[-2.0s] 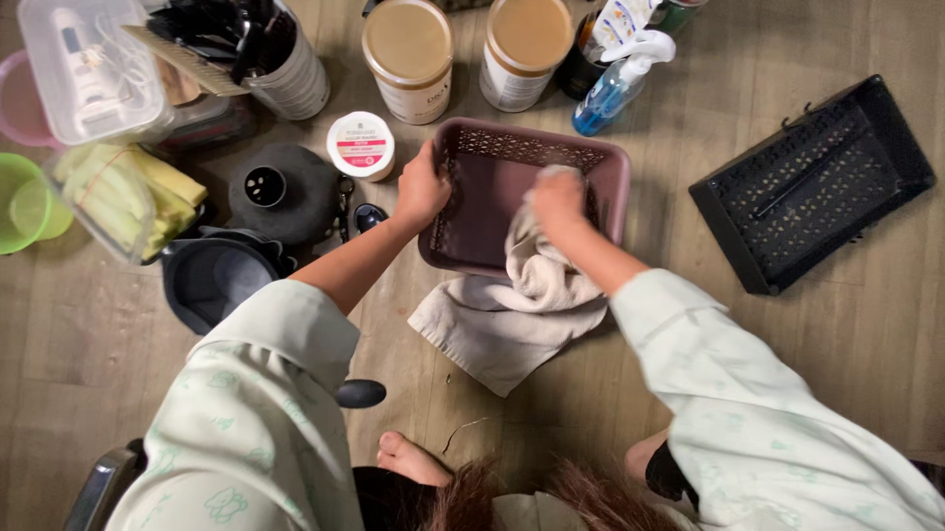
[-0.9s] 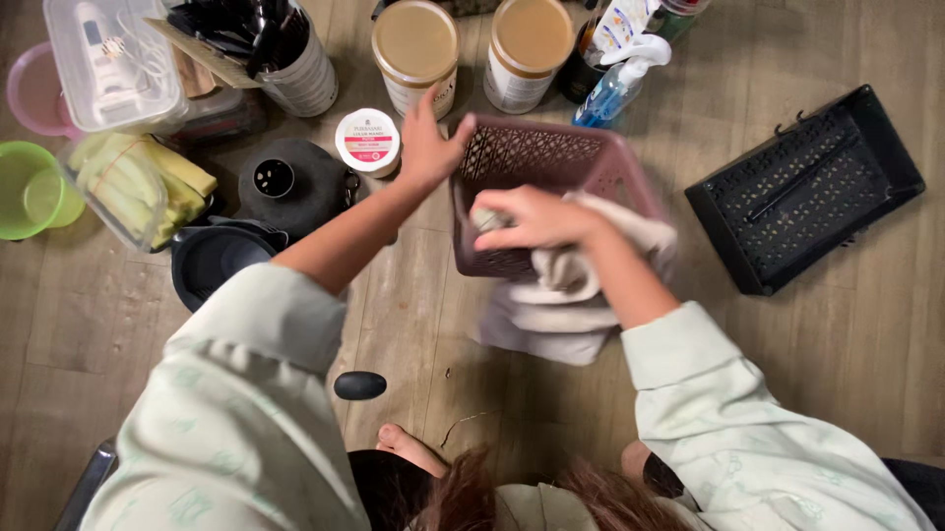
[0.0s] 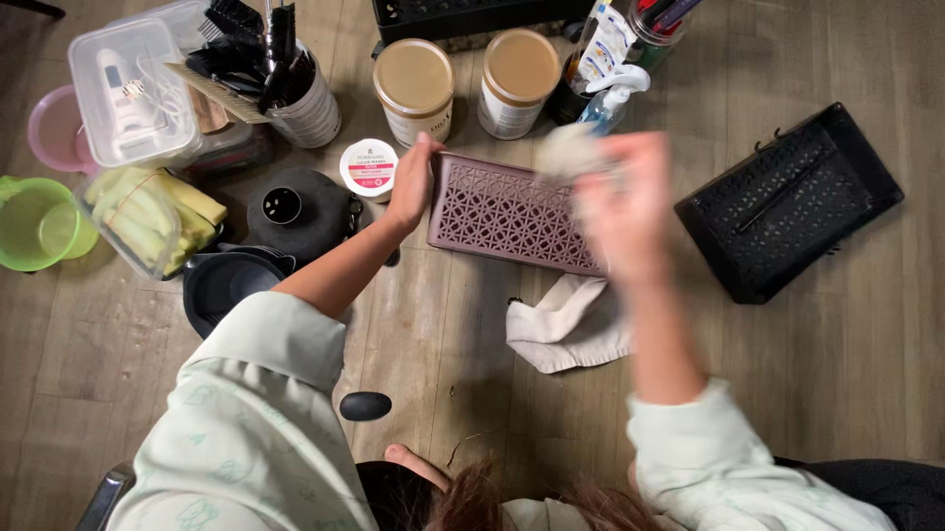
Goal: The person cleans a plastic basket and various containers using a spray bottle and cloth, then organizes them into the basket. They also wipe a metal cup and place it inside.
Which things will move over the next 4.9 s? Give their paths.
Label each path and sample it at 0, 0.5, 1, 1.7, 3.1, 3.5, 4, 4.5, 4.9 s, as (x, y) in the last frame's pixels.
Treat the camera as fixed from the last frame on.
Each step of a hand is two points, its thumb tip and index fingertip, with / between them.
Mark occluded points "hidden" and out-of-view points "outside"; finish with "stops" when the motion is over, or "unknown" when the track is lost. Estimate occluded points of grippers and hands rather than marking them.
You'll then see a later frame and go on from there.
mauve plastic basket: (517, 214) (520, 182) (512, 188) (501, 193) (494, 188) (469, 199) (536, 188) (503, 204) (520, 192)
beige cloth: (573, 302) (560, 238) (567, 289) (580, 280) (576, 284) (574, 286) (612, 227) (580, 261) (577, 269)
left hand: (421, 137)/(440, 159) (417, 119)/(426, 148) (416, 119)/(426, 145) (425, 129)/(426, 147) (398, 168)/(413, 174) (521, 156)/(490, 148) (471, 141)/(457, 168) (411, 183)/(422, 201) (506, 158)/(476, 144)
right hand: (590, 181)/(610, 163) (425, 215)/(411, 183) (581, 179)/(584, 148) (564, 199)/(551, 164) (596, 181)/(586, 154) (567, 201)/(559, 175) (515, 243)/(501, 187) (565, 194)/(570, 152) (589, 170)/(599, 134)

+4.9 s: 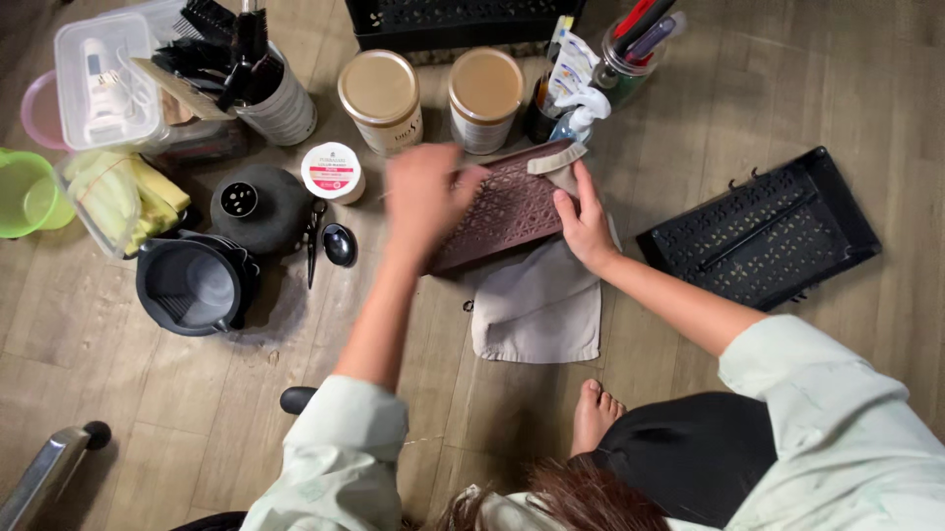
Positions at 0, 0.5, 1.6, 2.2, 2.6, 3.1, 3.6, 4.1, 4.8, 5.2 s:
mauve plastic basket: (499, 209) (494, 192) (490, 190) (471, 155) (482, 159) (472, 205) (472, 202) stops
beige cloth: (540, 292) (548, 292) (556, 280) (544, 291) (546, 289) (549, 310) (662, 227) (565, 283) (495, 244) (505, 239)
left hand: (472, 177)/(446, 161) (437, 150)/(434, 172) (404, 172)/(431, 179) (375, 132)/(393, 165) (459, 193)/(428, 180) (491, 272)/(490, 253) (544, 302)/(543, 298) (507, 220)/(494, 216) (399, 211)/(389, 181) (396, 208)/(384, 178)
right hand: (559, 196)/(575, 162) (580, 138)/(562, 133) (484, 307)/(470, 298) (502, 241)/(491, 225) (553, 308)/(555, 301) (578, 327)/(575, 319) (719, 164)/(702, 154) (592, 260)/(575, 244) (428, 224)/(407, 196) (455, 251)/(442, 258)

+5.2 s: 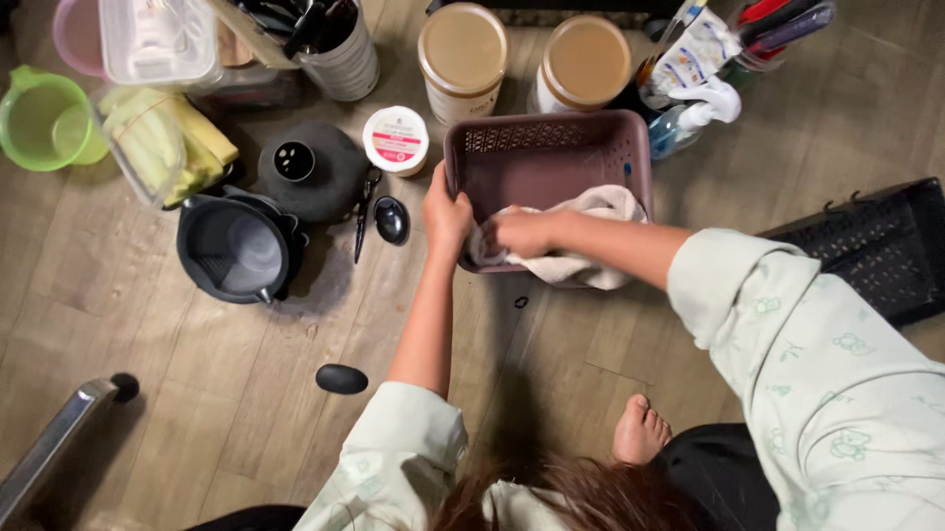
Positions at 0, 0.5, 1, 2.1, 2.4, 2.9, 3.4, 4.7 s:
mauve plastic basket: (548, 192) (550, 188) (549, 187) (562, 201) (587, 193) (579, 215) (569, 246) (538, 201)
beige cloth: (576, 243) (586, 221) (592, 234) (669, 319) (673, 334) stops
left hand: (459, 192)/(450, 156) (462, 192)/(453, 157) (461, 194)/(452, 155) (458, 196)/(446, 161) (476, 213)/(466, 192) (415, 192)/(438, 190) (474, 191)/(483, 173) (438, 208)/(430, 183)
right hand: (512, 244)/(497, 249) (497, 223)/(481, 205) (541, 194)/(563, 155) (651, 332)/(626, 305) (691, 219)/(653, 255) (684, 221)/(663, 197) (648, 236)/(623, 239) (631, 224)/(631, 200)

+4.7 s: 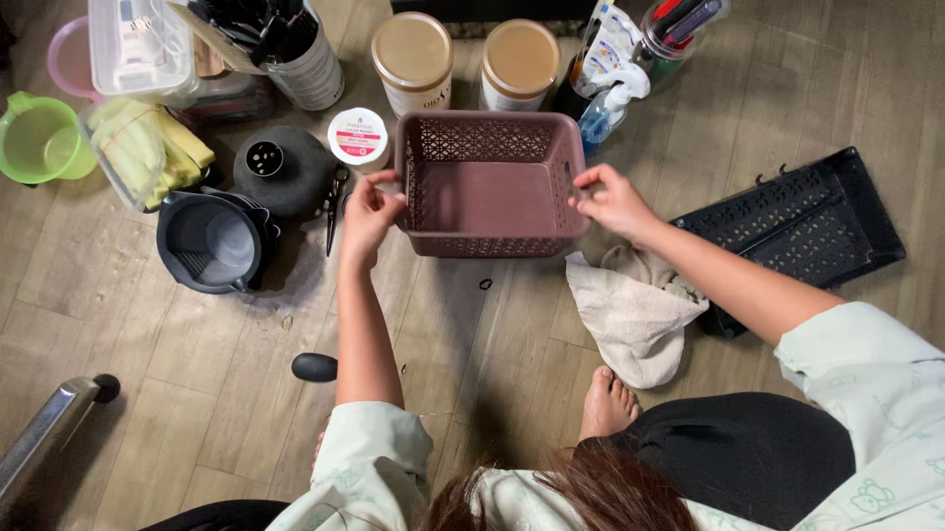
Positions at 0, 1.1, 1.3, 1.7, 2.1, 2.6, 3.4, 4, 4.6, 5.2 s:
white canister with gold lid: (518, 66) (498, 44) (470, 36) (446, 139) (430, 157) (446, 156) stops
white canister with gold lid: (412, 63) (412, 63) (412, 63) (412, 63) (412, 63) (398, 56) (439, 47) (547, 148) (515, 154) (519, 158)
left hand: (401, 197)/(393, 176) (413, 134)/(410, 123) (392, 117)/(420, 109) (399, 156)/(378, 153) (408, 183)/(404, 171) (390, 164)/(377, 151) (379, 122)/(421, 109) (493, 161)/(511, 176) (397, 167)/(402, 184) (395, 149)/(321, 104)
right hand: (580, 202)/(578, 181) (492, 66)/outside (476, 70)/outside (459, 174)/(438, 81) (435, 202)/(417, 127) (395, 90)/outside (467, 81)/outside (547, 189)/(577, 93) (509, 193)/(523, 113) (517, 135)/(529, 85)

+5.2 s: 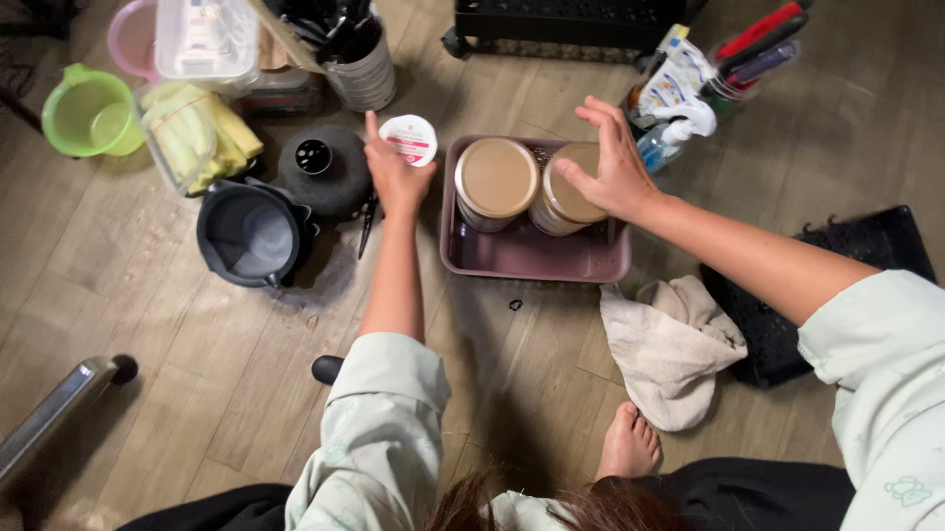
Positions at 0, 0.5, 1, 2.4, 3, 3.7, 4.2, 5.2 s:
beige cloth: (669, 347) (661, 328) (693, 238) (681, 299) (701, 269) (701, 269) (701, 269) (673, 271)
white canister with gold lid: (570, 189) (592, 169) stops
small white jar with pink label: (408, 143) (553, 112) (683, 217) (789, 232) (574, 239) (524, 233) (531, 227) (554, 222)
blue spray bottle: (666, 142) (666, 142) (666, 142) (666, 142) (666, 142) (666, 142) (666, 142) (678, 182)
left hand: (432, 161)/(364, 111) (573, 158)/(489, 85) (699, 268)/(675, 182) (760, 282)/(767, 208) (566, 287)/(564, 200) (502, 232)/(489, 228) (553, 255)/(541, 240) (695, 205)/(675, 159)
right hand: (564, 163)/(583, 113) (638, 309)/(637, 284) (702, 233)/(689, 228) (740, 218)/(719, 215) (587, 246)/(576, 240) (528, 241)/(531, 246) (654, 138)/(694, 121) (698, 221)/(712, 211)

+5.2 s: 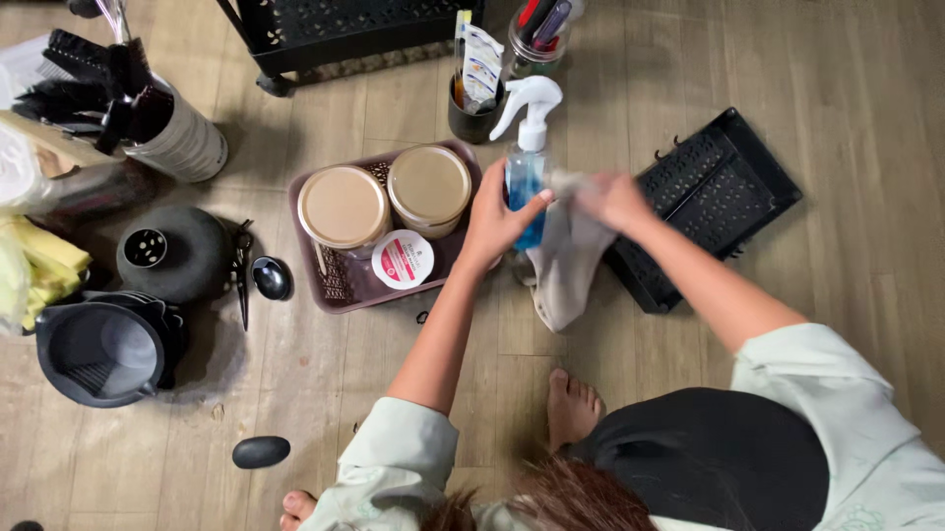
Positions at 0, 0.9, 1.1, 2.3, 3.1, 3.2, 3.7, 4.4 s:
beige cloth: (569, 251) (581, 192) (610, 157) (570, 240) (556, 272) (541, 249) (564, 250) (565, 225)
blue spray bottle: (526, 177) (548, 180) (551, 171) (533, 211) (566, 200) (591, 201) (529, 233) (482, 245)
left hand: (547, 195)/(516, 156) (573, 200)/(534, 172) (574, 200)/(526, 168) (537, 165)/(535, 160) (578, 182)/(556, 159) (614, 210)/(591, 176) (542, 238)/(522, 203) (501, 265)/(480, 209)
right hand: (575, 196)/(587, 181) (581, 132)/(600, 123) (646, 108)/(633, 95) (562, 205)/(577, 194) (589, 177)/(563, 173) (591, 185)/(566, 182) (556, 185)/(556, 199) (575, 147)/(596, 141)

